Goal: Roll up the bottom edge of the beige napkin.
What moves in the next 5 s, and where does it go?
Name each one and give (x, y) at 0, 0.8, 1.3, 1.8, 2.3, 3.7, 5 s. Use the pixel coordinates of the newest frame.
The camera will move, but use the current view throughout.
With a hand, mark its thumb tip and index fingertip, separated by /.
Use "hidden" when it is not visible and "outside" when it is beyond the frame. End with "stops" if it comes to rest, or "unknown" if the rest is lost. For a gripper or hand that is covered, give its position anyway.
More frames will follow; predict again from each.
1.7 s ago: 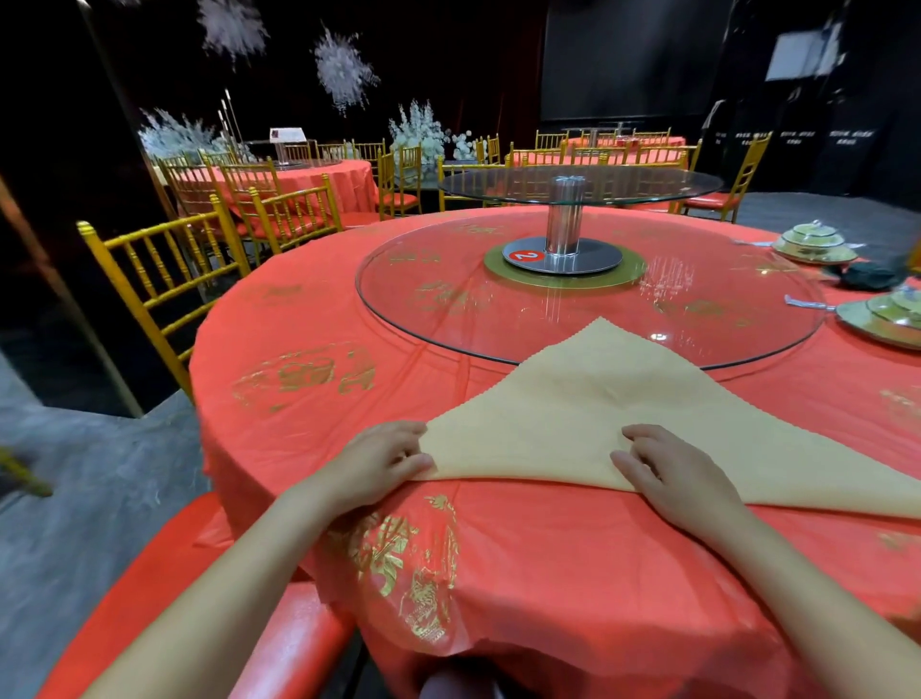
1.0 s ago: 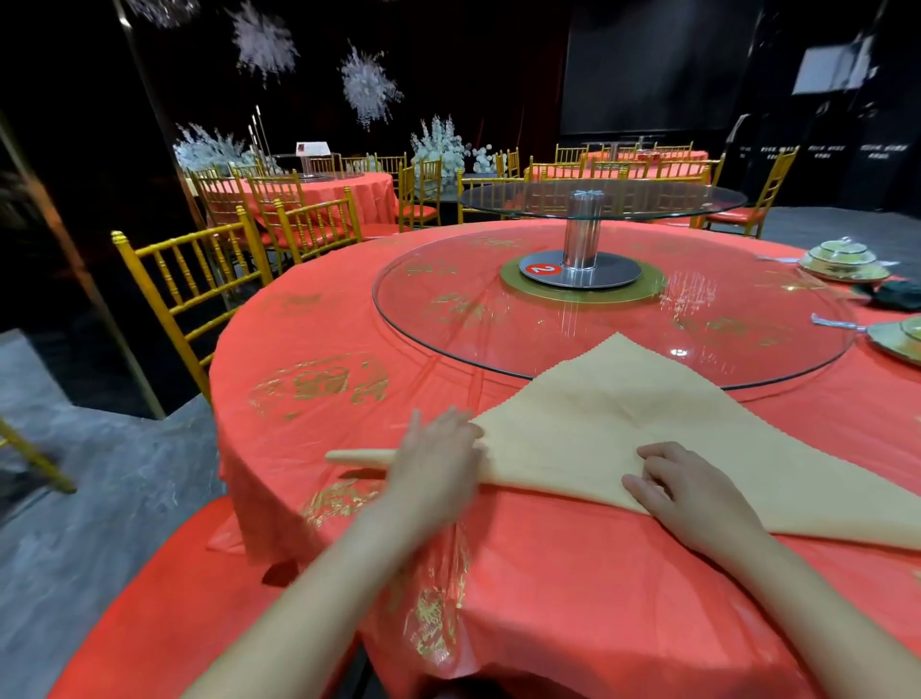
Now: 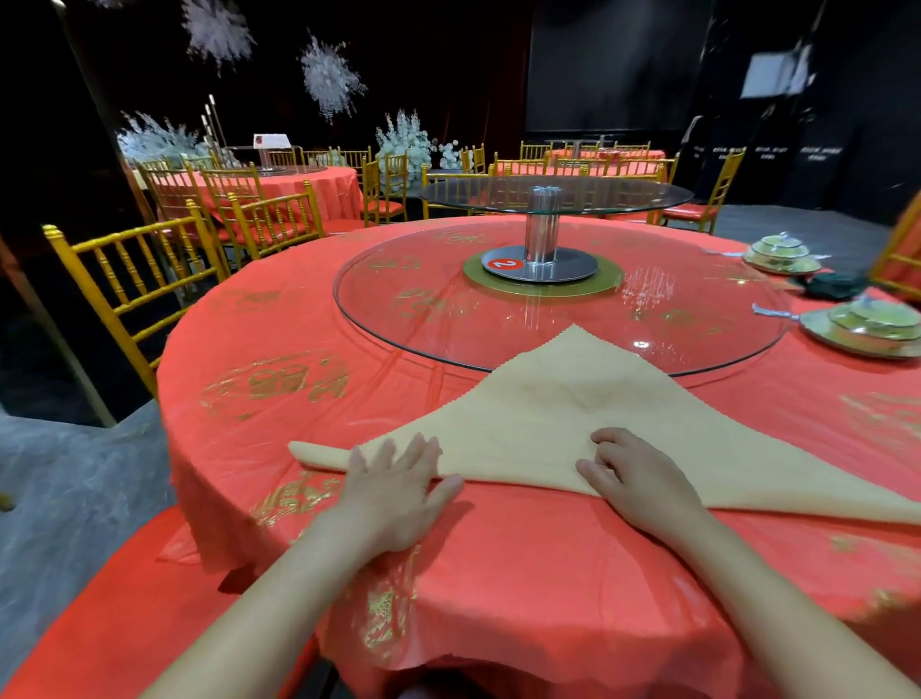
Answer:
left hand: (467, 481)/(450, 434) (449, 470)/(433, 435) (465, 463)/(448, 418) (582, 520)/(575, 471) (540, 482)/(536, 481) (617, 462)/(602, 426) (620, 461)/(605, 425)
right hand: (580, 464)/(607, 487) (577, 457)/(596, 474) (577, 460)/(602, 473) (653, 460)/(675, 480) (661, 493)/(663, 491) (662, 465)/(665, 456) (823, 475)/(829, 442)

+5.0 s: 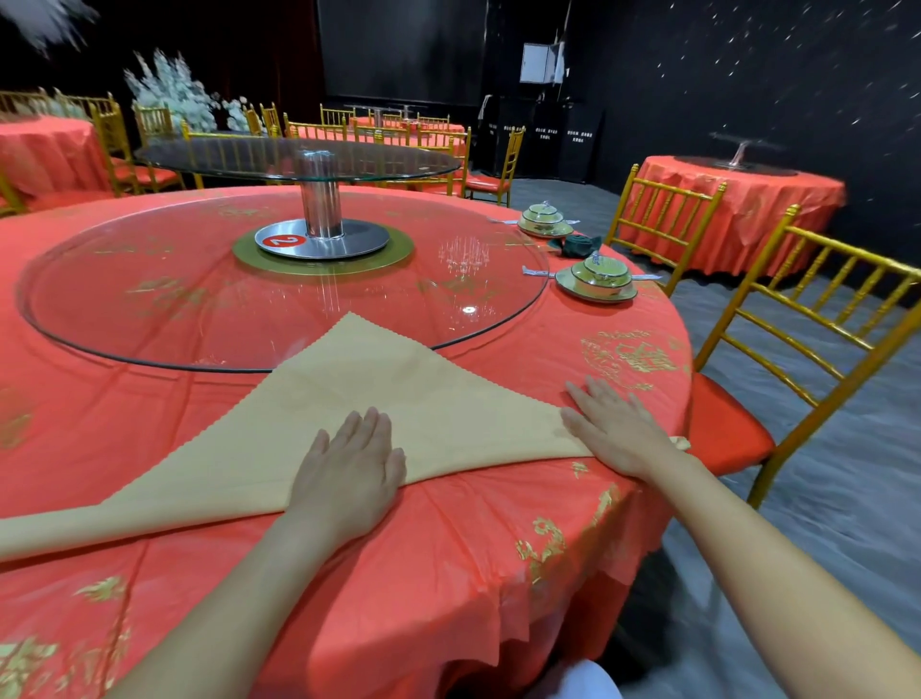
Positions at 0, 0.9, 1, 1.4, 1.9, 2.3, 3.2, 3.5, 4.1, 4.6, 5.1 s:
beige cloth napkin: (367, 401) (347, 420) (339, 422) (335, 423) (328, 426) (337, 426) (339, 428) (343, 424) (357, 412) (365, 418) (365, 418)
left hand: (396, 444)/(384, 408) (290, 469)/(286, 429) (246, 477)/(244, 436) (189, 495)/(186, 450) (81, 535)/(79, 482) (173, 497)/(177, 443) (294, 512)/(297, 517) (284, 479)/(298, 484) (359, 447)/(344, 418) (374, 451)/(346, 411) (373, 451)/(346, 409)
right hand: (565, 413)/(571, 382) (403, 437)/(398, 400) (403, 438)/(397, 400) (404, 440)/(395, 402) (404, 443)/(397, 405) (399, 442)/(396, 402) (405, 476)/(415, 474) (421, 442)/(430, 441) (401, 435)/(413, 433) (456, 430)/(454, 397) (516, 418)/(501, 390)

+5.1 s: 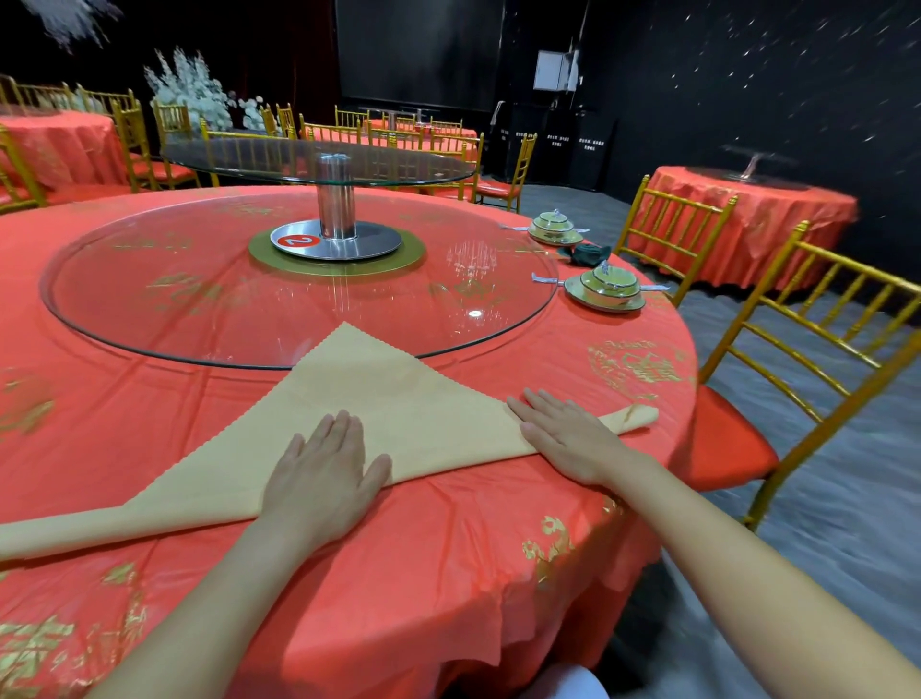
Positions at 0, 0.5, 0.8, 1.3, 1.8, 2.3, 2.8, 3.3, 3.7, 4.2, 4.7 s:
beige cloth napkin: (374, 418) (374, 418) (372, 421) (344, 426) (319, 432) (317, 434) (334, 430) (344, 435) (352, 430) (361, 424) (370, 426)
left hand: (382, 451)/(357, 409) (382, 452)/(356, 409) (385, 452)/(354, 409) (326, 462)/(317, 421) (172, 494)/(178, 441) (137, 496)/(164, 431) (321, 493)/(313, 500) (290, 498)/(291, 503) (303, 459)/(315, 445) (361, 443)/(346, 410) (360, 445)/(346, 408)
right hand: (522, 424)/(508, 395) (573, 403)/(560, 378) (421, 426)/(415, 393) (367, 436)/(361, 407) (371, 437)/(361, 409) (365, 438)/(360, 407) (362, 460)/(363, 441) (412, 461)/(422, 463) (420, 436)/(427, 435) (395, 433)/(383, 417) (421, 431)/(420, 393)

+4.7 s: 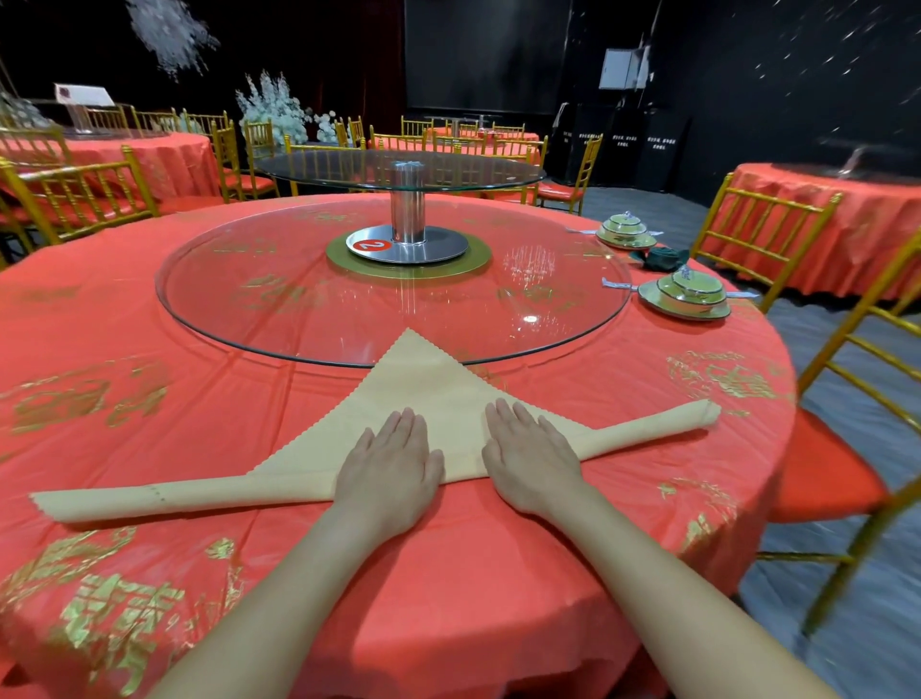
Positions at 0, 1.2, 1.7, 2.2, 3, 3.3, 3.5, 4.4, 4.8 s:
beige cloth napkin: (443, 427) (442, 427) (427, 415) (402, 434) (398, 433) (404, 432) (410, 432) (436, 436) (449, 427)
left hand: (435, 445)/(420, 407) (437, 447)/(422, 410) (437, 445)/(419, 408) (332, 457)/(331, 421) (271, 461)/(286, 418) (374, 494)/(377, 483) (373, 483)/(379, 477) (390, 455)/(405, 437) (443, 443)/(427, 413)
right hand: (494, 435)/(492, 397) (625, 401)/(623, 377) (444, 424)/(443, 394) (449, 430)/(443, 396) (448, 428)/(440, 394) (435, 428)/(433, 395) (446, 476)/(446, 436) (489, 442)/(496, 424) (478, 439)/(482, 423)

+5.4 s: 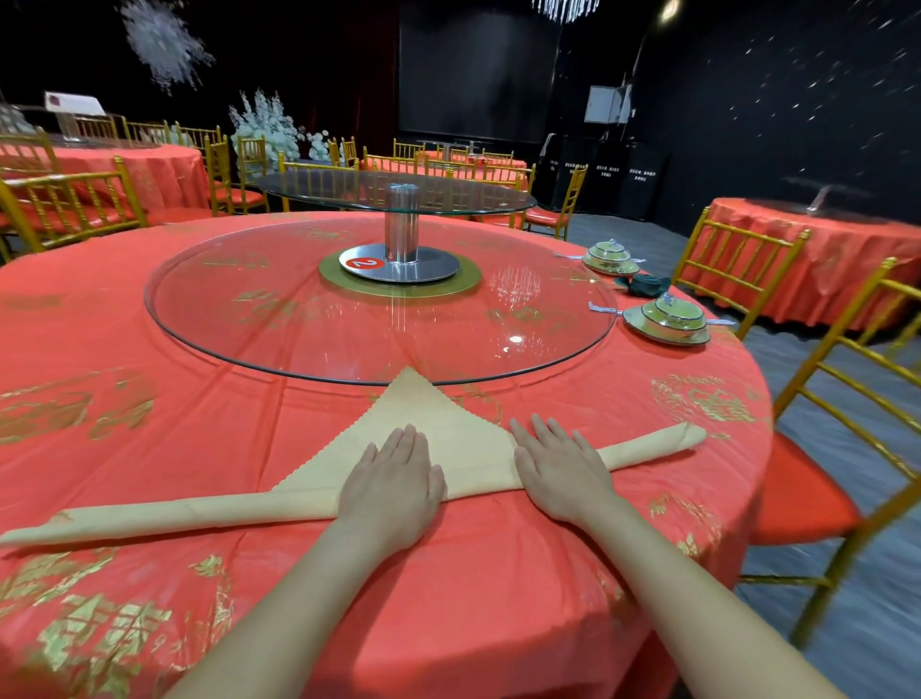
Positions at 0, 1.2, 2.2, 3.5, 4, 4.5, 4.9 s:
beige cloth napkin: (452, 453) (448, 453) (395, 460) (404, 457) (412, 445) (431, 440) (430, 441)
left hand: (434, 459)/(422, 425) (437, 461)/(423, 423) (295, 478)/(290, 440) (374, 507)/(363, 520) (359, 464)/(366, 466) (417, 435)/(406, 436) (424, 441)/(400, 410)
right hand: (524, 445)/(516, 413) (481, 439)/(479, 404) (450, 454)/(443, 423) (428, 470)/(423, 459) (450, 448)/(454, 446) (448, 448)/(455, 446) (460, 430)/(472, 404)

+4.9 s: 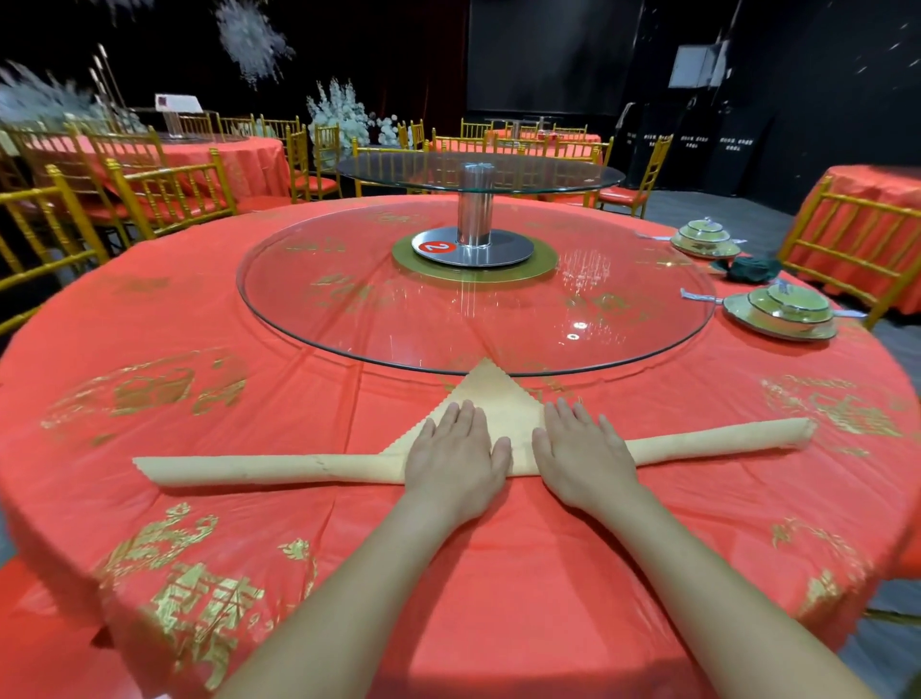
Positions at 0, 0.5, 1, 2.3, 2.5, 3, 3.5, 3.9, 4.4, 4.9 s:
beige cloth napkin: (507, 435) (515, 435) (506, 437) (485, 437) (473, 441) (472, 440) (472, 440) (500, 439) (697, 417) (740, 436)
left hand: (501, 435)/(475, 401) (513, 443)/(477, 402) (508, 443)/(477, 398) (446, 444)/(437, 408) (384, 445)/(380, 409) (275, 457)/(275, 417) (392, 504)/(412, 478) (428, 506)/(427, 499) (653, 463)/(648, 459) (654, 551)/(668, 520)
right hand: (539, 426)/(550, 398) (611, 424)/(610, 390) (679, 421)/(682, 387) (529, 430)/(543, 396) (530, 430)/(543, 396) (530, 431)/(542, 400) (521, 427)/(538, 395) (532, 472)/(525, 449) (688, 485)/(689, 494) (736, 509)/(711, 481)

